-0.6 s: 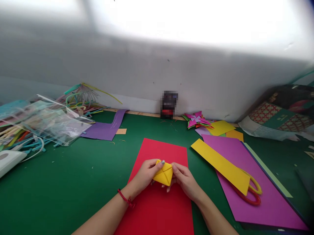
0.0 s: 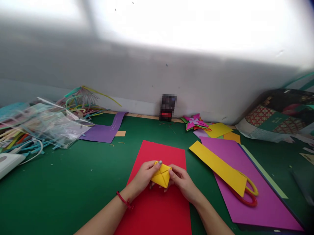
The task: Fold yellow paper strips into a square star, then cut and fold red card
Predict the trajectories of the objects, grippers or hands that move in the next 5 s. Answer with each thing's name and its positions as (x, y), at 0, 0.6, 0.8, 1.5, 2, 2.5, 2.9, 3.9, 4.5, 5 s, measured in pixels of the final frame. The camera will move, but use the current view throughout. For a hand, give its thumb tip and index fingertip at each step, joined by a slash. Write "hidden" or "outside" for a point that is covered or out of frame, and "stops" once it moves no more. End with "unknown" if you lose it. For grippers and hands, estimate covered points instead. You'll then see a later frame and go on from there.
folded yellow paper square: (161, 175) (161, 177) (162, 177) (164, 169) (168, 167) (168, 165) (165, 167) (168, 164) stops
left hand: (162, 162)/(162, 174) (163, 166)/(160, 177) (163, 166)/(160, 177) (167, 170)/(167, 170) (168, 173)/(171, 168) (166, 168)/(168, 168) (166, 171)/(166, 170) (166, 167)/(169, 167) (165, 167)/(161, 170) (166, 166)/(165, 168)
right hand: (170, 170)/(163, 173) (167, 175)/(165, 182) (167, 174)/(166, 181) (172, 166)/(172, 174) (175, 163)/(175, 167) (172, 164)/(173, 170) (170, 166)/(171, 172) (172, 163)/(172, 169) stops

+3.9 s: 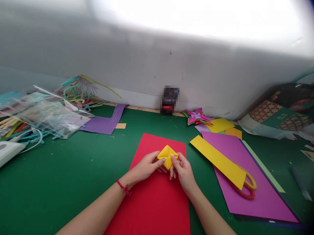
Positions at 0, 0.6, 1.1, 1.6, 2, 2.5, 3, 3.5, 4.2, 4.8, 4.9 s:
left hand: (166, 160)/(169, 160) (165, 159)/(161, 162) (166, 159)/(165, 160) (167, 160)/(166, 162) (166, 161)/(164, 163) (166, 161)/(166, 162) (168, 165)/(171, 166) (169, 164)/(172, 165) (169, 165)/(171, 163) (169, 165)/(172, 162) (169, 165)/(172, 160)

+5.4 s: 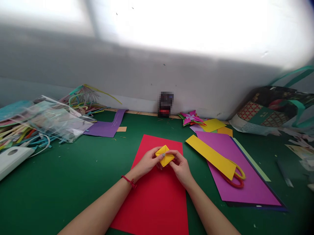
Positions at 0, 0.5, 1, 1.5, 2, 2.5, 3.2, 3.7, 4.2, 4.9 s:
folded yellow paper square: (165, 156) (165, 156) (165, 157) (166, 154) (166, 153) (168, 157) (167, 159) (170, 160) (171, 160) (168, 159)
left hand: (165, 154)/(167, 147) (165, 155)/(167, 148) (163, 150)/(163, 157) (159, 146)/(165, 155) (165, 152)/(168, 153) (166, 157)/(168, 158) (164, 152)/(167, 161) (164, 154)/(167, 159) (165, 154)/(166, 161) (164, 154)/(161, 161)
right hand: (169, 160)/(168, 152) (172, 154)/(169, 148) (171, 155)/(171, 156) (173, 154)/(172, 156) (173, 154)/(172, 154) (171, 155)/(171, 160) (170, 156)/(169, 161) (173, 155)/(169, 160) (173, 156)/(170, 160) (170, 157)/(170, 161)

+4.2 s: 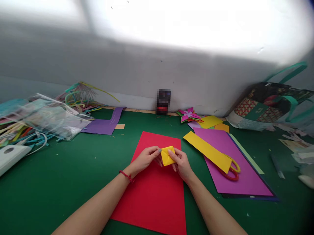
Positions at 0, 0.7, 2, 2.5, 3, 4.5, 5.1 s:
folded yellow paper square: (168, 156) (166, 155) (162, 129) stops
wide yellow paper strip: (208, 151) (208, 151) (208, 151) (209, 129) (219, 144) stops
red card sheet: (155, 174) (155, 174) (155, 174) (155, 174) (155, 174) (155, 165) (134, 141)
left hand: (162, 150)/(163, 157) (161, 149)/(159, 156) (156, 144)/(164, 158) (159, 147)/(164, 159) (158, 146)/(164, 153) (157, 199)/(168, 189) (100, 166)/(95, 153)
right hand: (170, 151)/(167, 155) (167, 152)/(167, 157) (196, 148)/(195, 138) (201, 135)/(193, 131) (178, 158)/(175, 149) (191, 151)/(186, 146) (188, 155)/(184, 160)

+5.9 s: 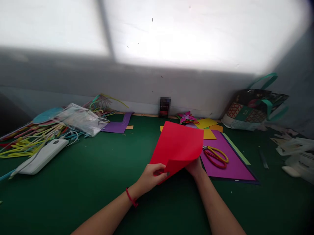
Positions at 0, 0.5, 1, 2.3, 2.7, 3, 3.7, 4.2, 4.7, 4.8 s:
red card sheet: (177, 146) (176, 144) (166, 148) (172, 164) (174, 139) (160, 131) (170, 143) (170, 145) (172, 142) (173, 145)
left hand: (168, 172)/(169, 174) (157, 155)/(159, 160) (153, 153)/(156, 158) (134, 136)/(145, 137) (145, 145)/(147, 140) (147, 145)/(146, 139) (143, 141)/(150, 141) (152, 149)/(155, 145) (155, 151)/(156, 142) (159, 156)/(160, 145)
right hand: (194, 146)/(182, 142) (192, 144)/(179, 141) (174, 152)/(172, 149) unknown

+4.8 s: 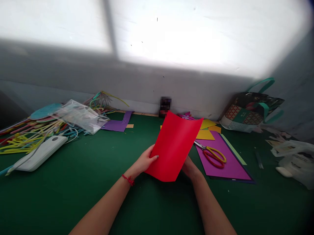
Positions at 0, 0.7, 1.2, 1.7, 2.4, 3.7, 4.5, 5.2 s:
red card sheet: (174, 145) (174, 145) (173, 140) (172, 140) (171, 139) (172, 142) (172, 141) (170, 139)
left hand: (160, 155)/(161, 144) (166, 162)/(168, 147) (167, 161)/(168, 152) (165, 156)/(164, 160) (161, 152)/(156, 161) (163, 153)/(158, 164) (157, 146)/(157, 143) (158, 148)/(160, 151)
right hand: (179, 154)/(175, 141) (183, 144)/(182, 137) (181, 146)/(177, 139) (172, 149)/(175, 141) (169, 152)/(174, 141) stops

